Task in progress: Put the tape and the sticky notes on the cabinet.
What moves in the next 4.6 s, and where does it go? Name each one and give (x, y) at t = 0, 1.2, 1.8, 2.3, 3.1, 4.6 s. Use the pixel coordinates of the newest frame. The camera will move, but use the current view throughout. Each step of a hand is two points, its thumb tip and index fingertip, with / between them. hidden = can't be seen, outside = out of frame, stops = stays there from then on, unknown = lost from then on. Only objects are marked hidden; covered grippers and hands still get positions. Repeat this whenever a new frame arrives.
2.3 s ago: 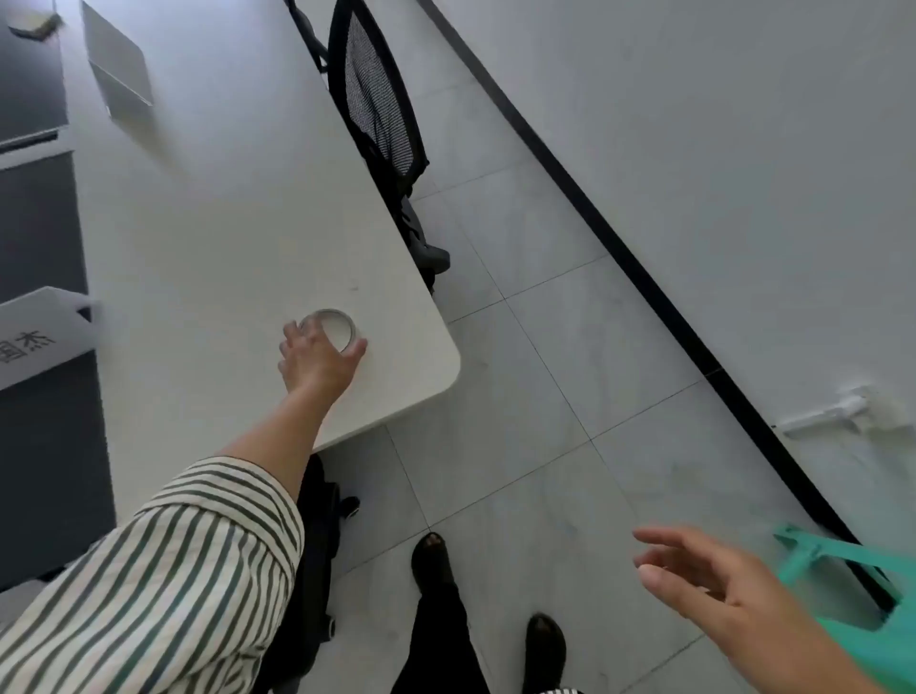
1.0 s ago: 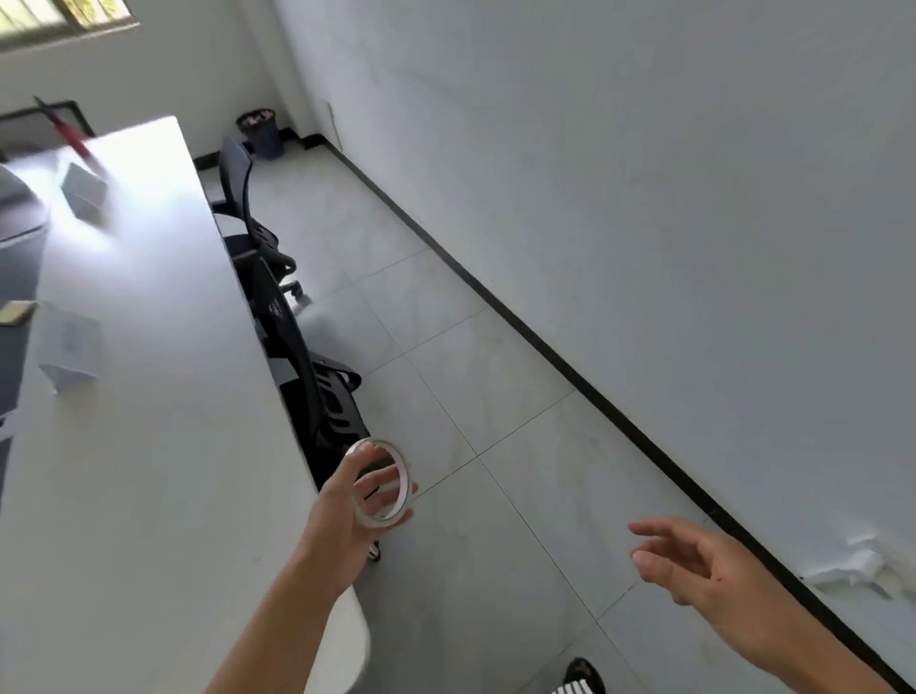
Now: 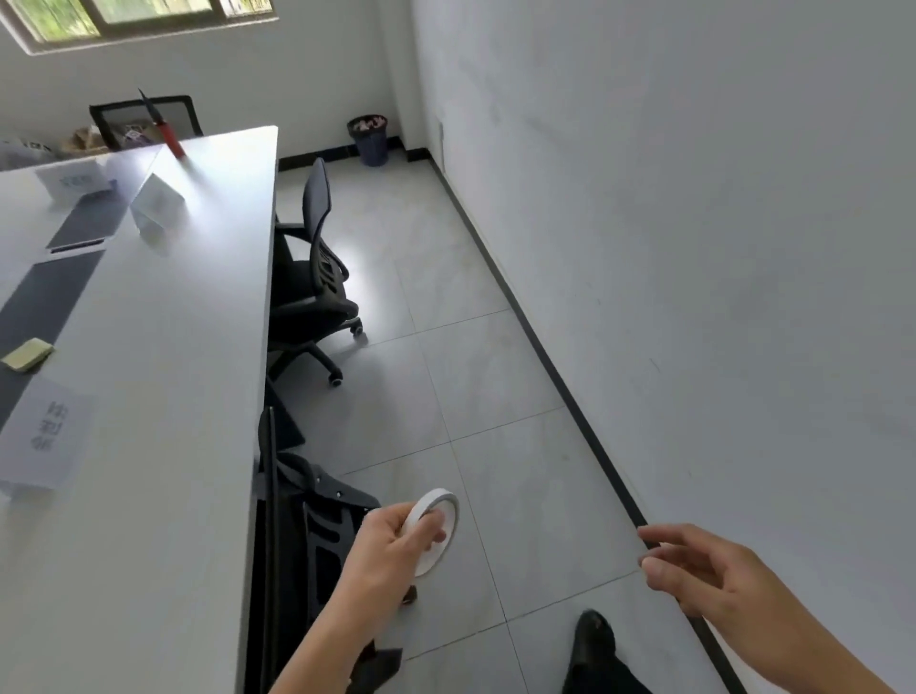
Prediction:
white tape roll: (431, 531) (234, 226) (175, 224) (73, 281) (40, 346) (276, 142)
green and yellow sticky note pad: (27, 355) (27, 355) (27, 355) (27, 355) (33, 351) (354, 146)
left hand: (442, 506)/(444, 541) (238, 218)/(245, 228) (170, 218)/(186, 226) (70, 277)/(85, 276) (42, 338)/(56, 337) (280, 142)/(281, 142)
right hand: (641, 575)/(629, 547) (333, 194)/(327, 192) (225, 177)/(220, 180) (92, 253)/(93, 260) (38, 351)/(18, 348) (343, 145)/(338, 144)

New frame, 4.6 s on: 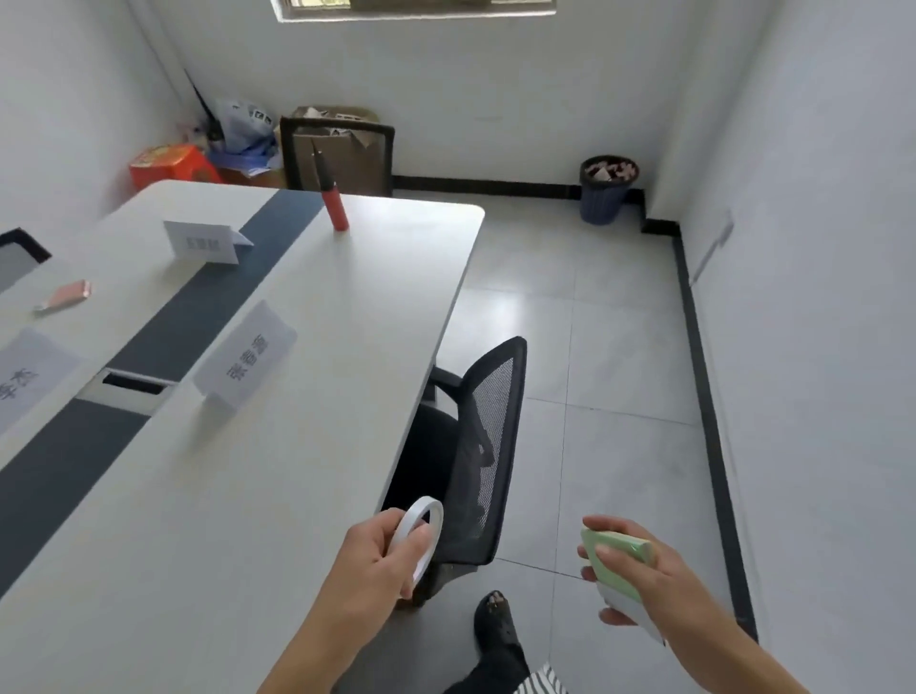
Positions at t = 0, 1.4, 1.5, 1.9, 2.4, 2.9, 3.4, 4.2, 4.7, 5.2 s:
white tape roll: (417, 541) (554, 177) (550, 151) (518, 115) (489, 119) (424, 152) (378, 212) (413, 175) (576, 169) (718, 176)
green and yellow sticky note pad: (621, 569) (631, 155) (616, 117) (531, 102) (482, 112) (418, 149) (396, 205) (425, 173) (574, 165) (699, 174)
red and black hand pump: (331, 196) (331, 196) (331, 196) (331, 196) (331, 196) (331, 196) (327, 197) (411, 162) (503, 155) (581, 178)
left hand: (430, 525)/(427, 560) (551, 168)/(559, 182) (545, 141)/(554, 149) (504, 102)/(519, 107) (456, 104)/(470, 116) (385, 142)/(405, 152) (378, 201)/(374, 209) (410, 171)/(411, 172) (565, 172)/(569, 165) (698, 182)/(707, 173)
right hand: (592, 550)/(579, 532) (621, 145)/(617, 148) (610, 103)/(597, 112) (528, 91)/(528, 91) (476, 102)/(481, 100) (399, 131)/(411, 140) (320, 185)/(320, 188) (405, 151)/(395, 153) (517, 147)/(508, 152) (619, 165)/(607, 175)

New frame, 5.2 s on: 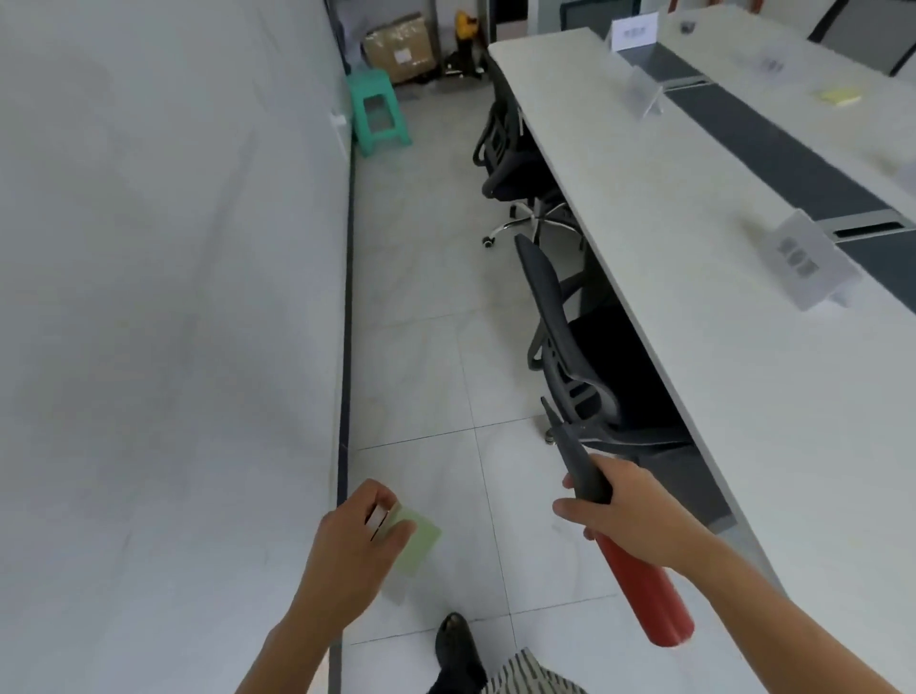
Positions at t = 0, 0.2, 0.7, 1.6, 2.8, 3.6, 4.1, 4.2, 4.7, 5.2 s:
white tape roll: (378, 521) (283, 479) (285, 325) (292, 136) (337, 22) outside outside outside outside outside
green and yellow sticky note pad: (405, 547) (299, 506) (299, 338) (302, 136) (342, 20) outside outside outside outside outside
red and black hand pump: (620, 535) (524, 476) (469, 328) (409, 137) (407, 27) outside outside outside outside outside
left hand: (409, 521)/(396, 520) (309, 483)/(297, 481) (304, 331)/(294, 327) (304, 139)/(298, 134) (345, 24)/(341, 20) outside outside outside outside outside
right hand: (555, 512)/(569, 496) (460, 455)/(477, 442) (420, 310)/(435, 307) (378, 124)/(387, 124) (388, 18)/(393, 20) outside outside outside outside outside

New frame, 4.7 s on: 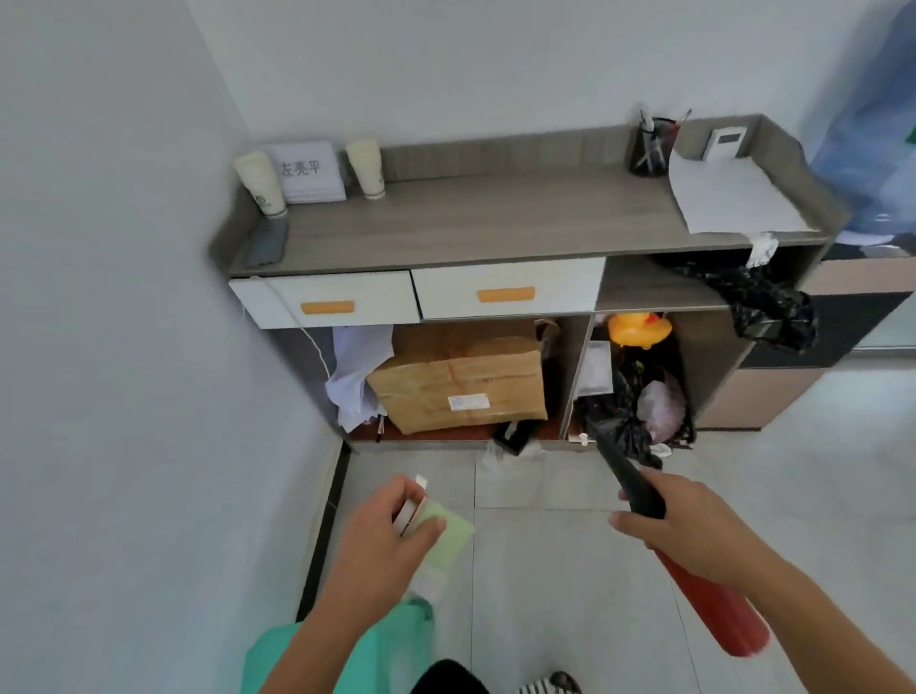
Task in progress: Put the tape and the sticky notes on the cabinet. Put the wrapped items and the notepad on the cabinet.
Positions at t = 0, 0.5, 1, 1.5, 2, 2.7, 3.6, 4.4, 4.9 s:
white tape roll: (409, 508) (382, 298) (383, 218) (375, 194) (420, 157) (478, 176) (475, 178) (475, 178) hidden
green and yellow sticky note pad: (438, 547) (399, 308) (400, 221) (394, 195) (430, 162) (533, 176) (508, 170) (508, 170) hidden
red and black hand pump: (676, 550) (545, 303) (489, 142) (445, 135) (445, 137) (445, 137) (445, 137) (445, 137) hidden
left hand: (441, 519)/(425, 517) (403, 302)/(392, 299) (400, 221)/(391, 217) (393, 191)/(381, 200) (433, 156)/(427, 159) (481, 186)/(490, 185) (469, 189)/(471, 188) (473, 189)/(480, 188) (653, 275)/(657, 290)
right hand: (605, 521)/(621, 508) (506, 282)/(519, 287) (471, 115)/(473, 129) (431, 120)/(434, 122) (445, 178)/(446, 172) (555, 181)/(554, 178) (514, 181)/(518, 180) (580, 276)/(584, 270) (774, 486)/(787, 483)

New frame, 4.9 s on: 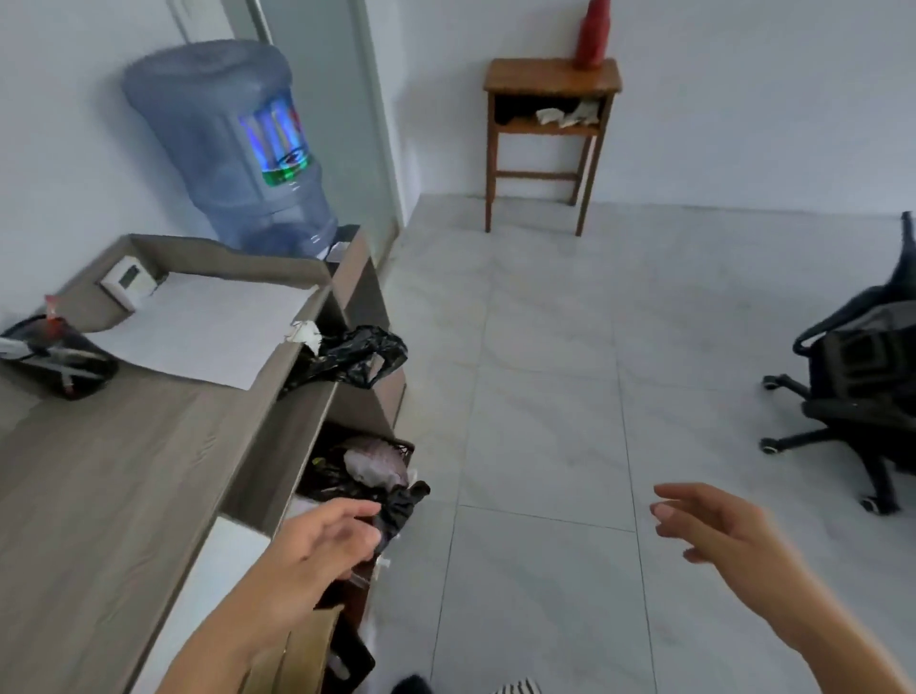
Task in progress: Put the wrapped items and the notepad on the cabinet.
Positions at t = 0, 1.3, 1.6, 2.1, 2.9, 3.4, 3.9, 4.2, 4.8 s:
left hand: (383, 525)/(387, 511) (751, 131)/(743, 135) (732, 118)/(723, 132) (809, 71)/(807, 73) outside outside outside outside outside
right hand: (659, 513)/(649, 496) (897, 183)/(900, 179) (876, 155)/(877, 152) (892, 117)/(893, 116) outside outside outside outside outside

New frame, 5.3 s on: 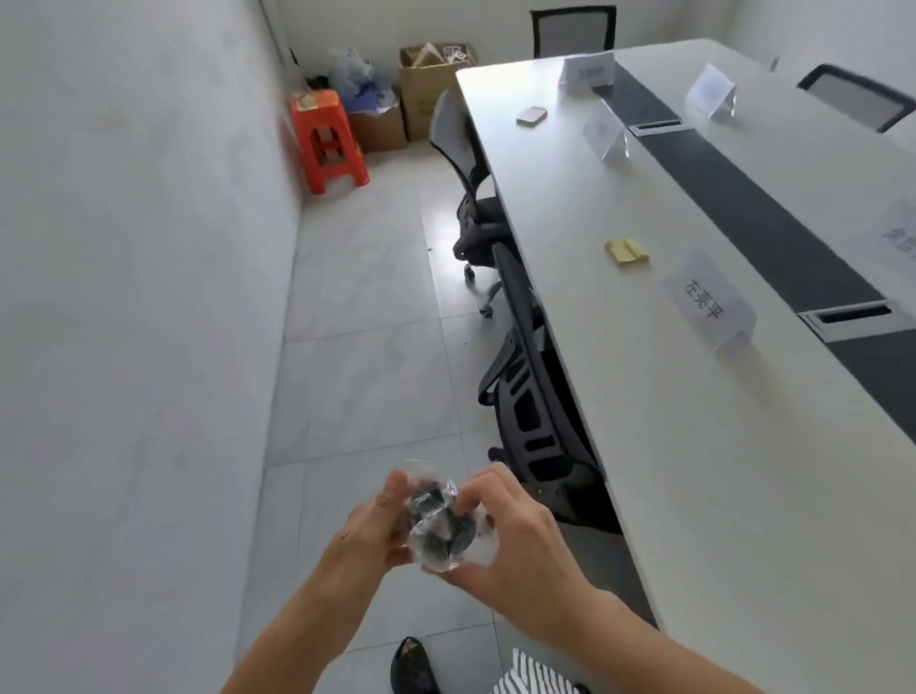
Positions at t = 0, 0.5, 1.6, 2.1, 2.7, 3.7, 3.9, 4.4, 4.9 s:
dark item in clear plastic wrap: (442, 525) (191, 422) (305, 149) (413, 116) (503, 108) (415, 58) (358, 61) (311, 44) (317, 21)
yellow sticky note pad: (625, 252) (625, 252) (625, 252) (625, 252) (627, 246) (438, 80) (378, 73) (335, 59) (331, 32)
left hand: (404, 468)/(456, 493) (191, 379)/(225, 405) (320, 145)/(308, 152) (429, 114)/(413, 121) (518, 104)/(502, 122) (432, 52)/(425, 73) (372, 64)/(370, 70) (325, 38)/(325, 55) (330, 24)/(328, 31)
right hand: (424, 565)/(458, 513) (275, 431)/(274, 415) (398, 168)/(407, 172) (476, 161)/(484, 165) (608, 231)/(636, 242) (421, 77)/(440, 70) (362, 70)/(379, 65) (341, 53)/(342, 60) (350, 47)/(352, 52)

